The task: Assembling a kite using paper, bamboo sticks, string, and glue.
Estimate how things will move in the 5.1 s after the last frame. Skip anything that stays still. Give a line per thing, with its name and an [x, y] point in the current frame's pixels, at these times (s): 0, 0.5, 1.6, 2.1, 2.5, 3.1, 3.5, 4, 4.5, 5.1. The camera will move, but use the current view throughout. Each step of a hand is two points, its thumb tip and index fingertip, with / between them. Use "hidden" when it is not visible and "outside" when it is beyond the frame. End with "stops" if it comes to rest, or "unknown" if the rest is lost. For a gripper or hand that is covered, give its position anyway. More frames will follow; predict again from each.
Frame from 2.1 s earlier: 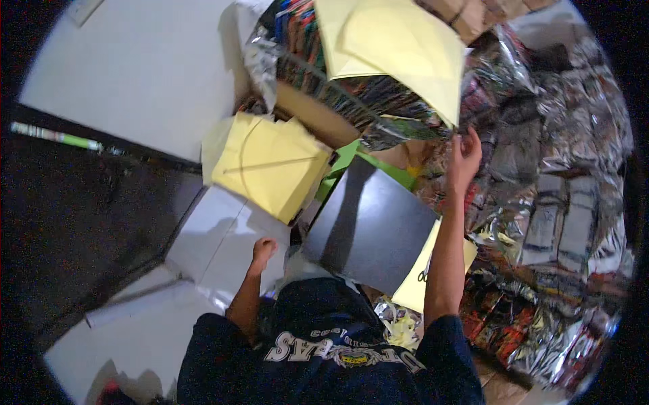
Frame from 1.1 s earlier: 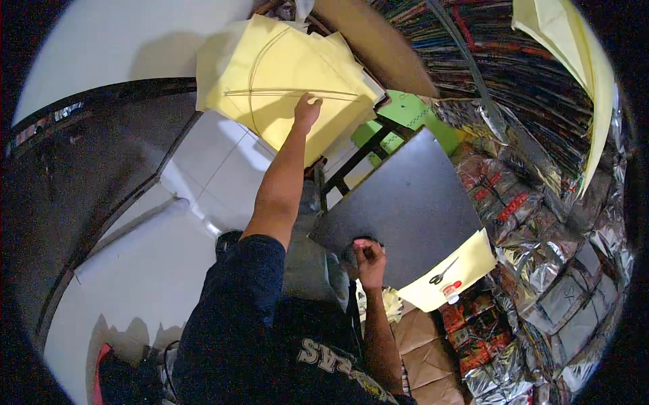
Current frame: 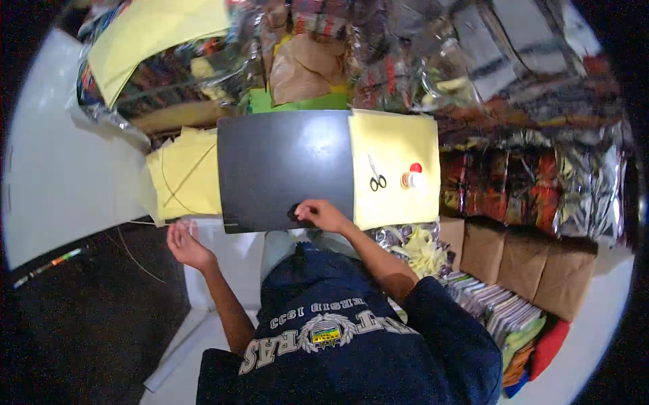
bamboo kite frame: [132, 225] [267, 148] [263, 153] stops
black-handled scissors: [375, 176] [375, 176] [375, 176] [375, 176] [375, 176] [375, 176] [369, 175] [360, 183] [337, 195] [332, 197]
small white glue jar: [411, 180] [411, 180] [410, 212] [407, 209] [418, 199] [406, 174] [403, 176] [413, 181] [398, 178] [410, 184]
red jar lid: [416, 168] [416, 168] [416, 168] [416, 168] [416, 168] [416, 168] [416, 168] [416, 168] [394, 172] [406, 177]
left hand: [180, 226]/[173, 225] [297, 186]/[285, 175] [266, 218]/[258, 208] [331, 212]/[332, 206] [362, 199]/[362, 187] [372, 198]/[363, 185] [374, 194]/[365, 178] [360, 194]/[359, 189] [353, 204]/[337, 200] [338, 208]/[332, 200]
right hand: [300, 213]/[298, 213] [396, 198]/[415, 189] [396, 214]/[412, 202] [394, 211]/[409, 199] [405, 202]/[416, 188] [395, 184]/[398, 170] [393, 183]/[399, 170] [404, 190]/[404, 175] [393, 190]/[386, 166] [404, 195]/[399, 171]

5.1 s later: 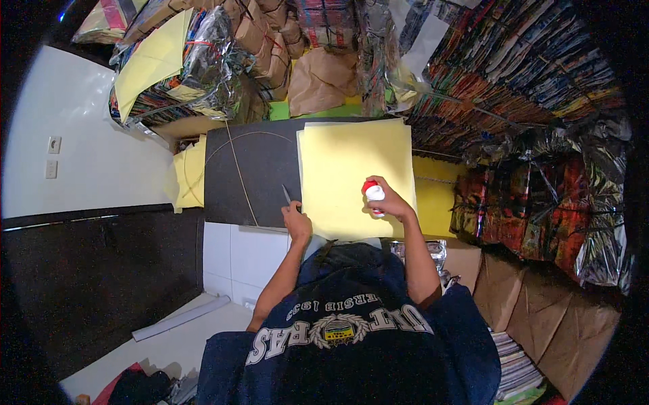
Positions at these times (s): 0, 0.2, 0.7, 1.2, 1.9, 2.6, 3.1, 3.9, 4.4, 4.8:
black-handled scissors: [290, 200] [291, 202] [267, 200] [356, 177] [333, 183] [173, 248] [184, 229] [147, 242] [126, 256] [150, 250]
small white glue jar: [375, 194] [384, 199] [407, 200] [433, 214] [438, 234] [368, 178] [382, 187] [366, 195] stops
red jar lid: [369, 186] [378, 188] [403, 188] [432, 202] [444, 221] [365, 172] stops
thin pale yellow paper sheet: [357, 179] [357, 179] [342, 179] [328, 179] [385, 221] [246, 181] [259, 202] [213, 220] [169, 220] [176, 207]
left hand: [305, 214]/[298, 205] [303, 217]/[299, 206] [280, 214]/[277, 202] [361, 194]/[369, 179] [321, 212]/[329, 186] [197, 261]/[183, 254] [204, 243]/[193, 234] [170, 254]/[158, 246] [145, 260]/[136, 255] [166, 251]/[160, 246]
right hand: [367, 206]/[368, 180] [375, 211]/[377, 184] [396, 207]/[407, 182] [420, 218]/[436, 198] [425, 235]/[447, 215] [358, 189]/[365, 166] [372, 193]/[380, 179] [370, 202]/[381, 193] [270, 205]/[273, 203] [267, 205]/[273, 204]

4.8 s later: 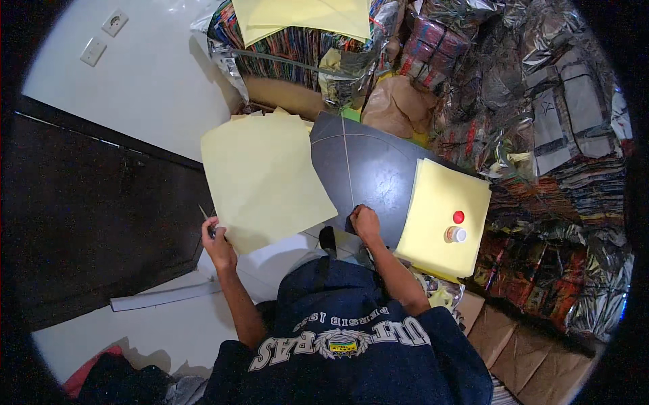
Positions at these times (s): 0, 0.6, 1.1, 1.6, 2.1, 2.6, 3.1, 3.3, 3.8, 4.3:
bamboo kite frame: [347, 157] [362, 150] [420, 159] [450, 160] [443, 155] [367, 163] [348, 159] [356, 162] [361, 161] [356, 150]
black-handled scissors: [209, 223] [222, 230] [263, 218] [299, 218] [347, 235] [304, 232] [270, 226] [269, 225] [270, 146] [278, 92]
thin pale yellow paper sheet: [266, 180] [275, 192] [307, 180] [328, 180] [343, 186] [359, 173] stops
left hand: [222, 227]/[215, 219] [232, 230]/[228, 222] [274, 222]/[272, 212] [309, 224]/[308, 215] [352, 239]/[353, 236] [317, 236]/[317, 235] [281, 225]/[281, 223] [282, 224]/[280, 222] [285, 145]/[288, 141] [313, 114]/[306, 97]
right hand: [353, 213]/[358, 213] [377, 208]/[381, 205] [417, 226]/[417, 221] [432, 240]/[432, 235] [426, 238]/[426, 232] [398, 229]/[397, 225] [373, 214]/[375, 211] [375, 223]/[377, 220] [392, 243]/[391, 240] [400, 245]/[399, 242]

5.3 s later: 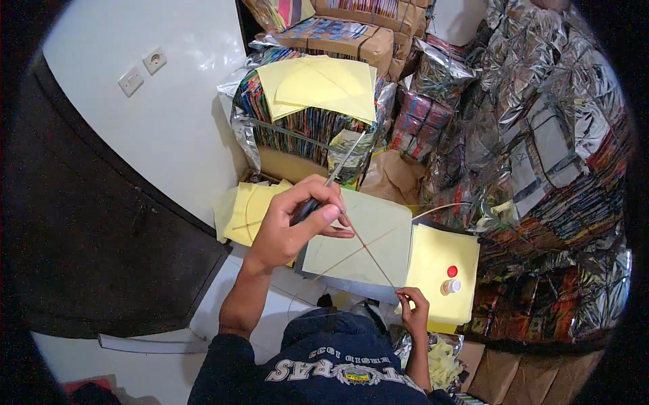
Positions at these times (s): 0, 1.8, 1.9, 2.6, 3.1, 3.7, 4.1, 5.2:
bamboo kite frame: [364, 245] [399, 255] [399, 260] [413, 235] [457, 229] [480, 223] [475, 225] [486, 226]
black-handled scissors: [324, 187] [406, 206] [408, 205] [467, 293] [428, 272] hidden hidden hidden
left hand: [336, 209]/[340, 208] [404, 241]/[401, 233] [405, 242]/[402, 234] [428, 199]/[425, 203] [458, 181]/[455, 188] [460, 166]/[460, 173] [459, 179]/[478, 162] [460, 206]/[463, 199]
right hand: [400, 295]/[400, 292] [423, 186]/[408, 183] [423, 184]/[404, 184] [500, 270]/[479, 284] [427, 241]/[438, 228] [464, 233]/[471, 221] [473, 230]/[478, 220] [476, 238]/[481, 223]

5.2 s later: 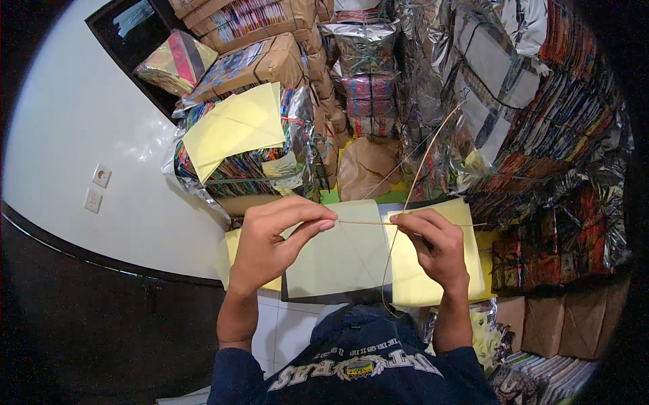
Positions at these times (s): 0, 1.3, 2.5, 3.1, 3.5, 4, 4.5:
bamboo kite frame: [396, 224] [394, 229] [379, 237] [323, 251] [331, 228] [327, 239] [339, 232]
left hand: [328, 223]/[330, 214] [335, 236]/[335, 227] [329, 240]/[330, 240] [305, 230]/[308, 230] [305, 220]/[309, 220] [312, 228]/[314, 228] [317, 236]/[323, 234]
right hand: [405, 232]/[396, 217] [404, 235]/[396, 223] [381, 241]/[371, 228] [424, 294]/[415, 299] [408, 324]/[407, 319] [421, 336]/[418, 329] [431, 325]/[430, 303]

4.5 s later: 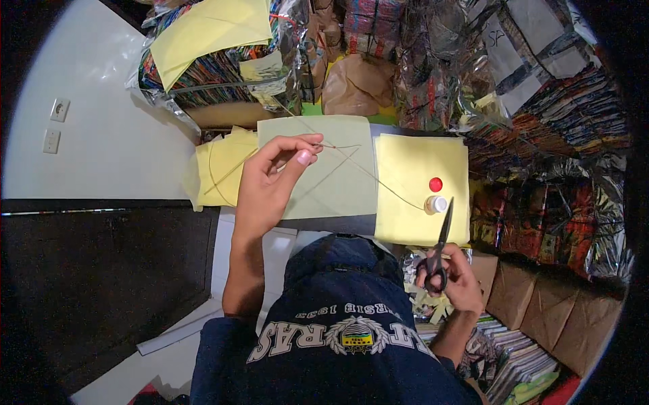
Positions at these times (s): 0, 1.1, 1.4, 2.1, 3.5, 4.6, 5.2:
bamboo kite frame: [337, 149] [388, 168] [380, 170] [352, 158] hidden [370, 126] [378, 129]
black-handled scissors: [440, 248] [379, 256] [373, 255] [545, 240] hidden [354, 194] [354, 194]
left hand: [307, 151]/[314, 149] [349, 169]/[360, 162] [344, 170]/[352, 163] [297, 161]/[310, 158] unknown
right hand: [429, 280]/[429, 253] [376, 303]/[363, 257] [372, 304]/[360, 258] [523, 262]/[527, 226] [321, 193]/[340, 149] [353, 142]/[340, 117] [356, 146]/[337, 119]

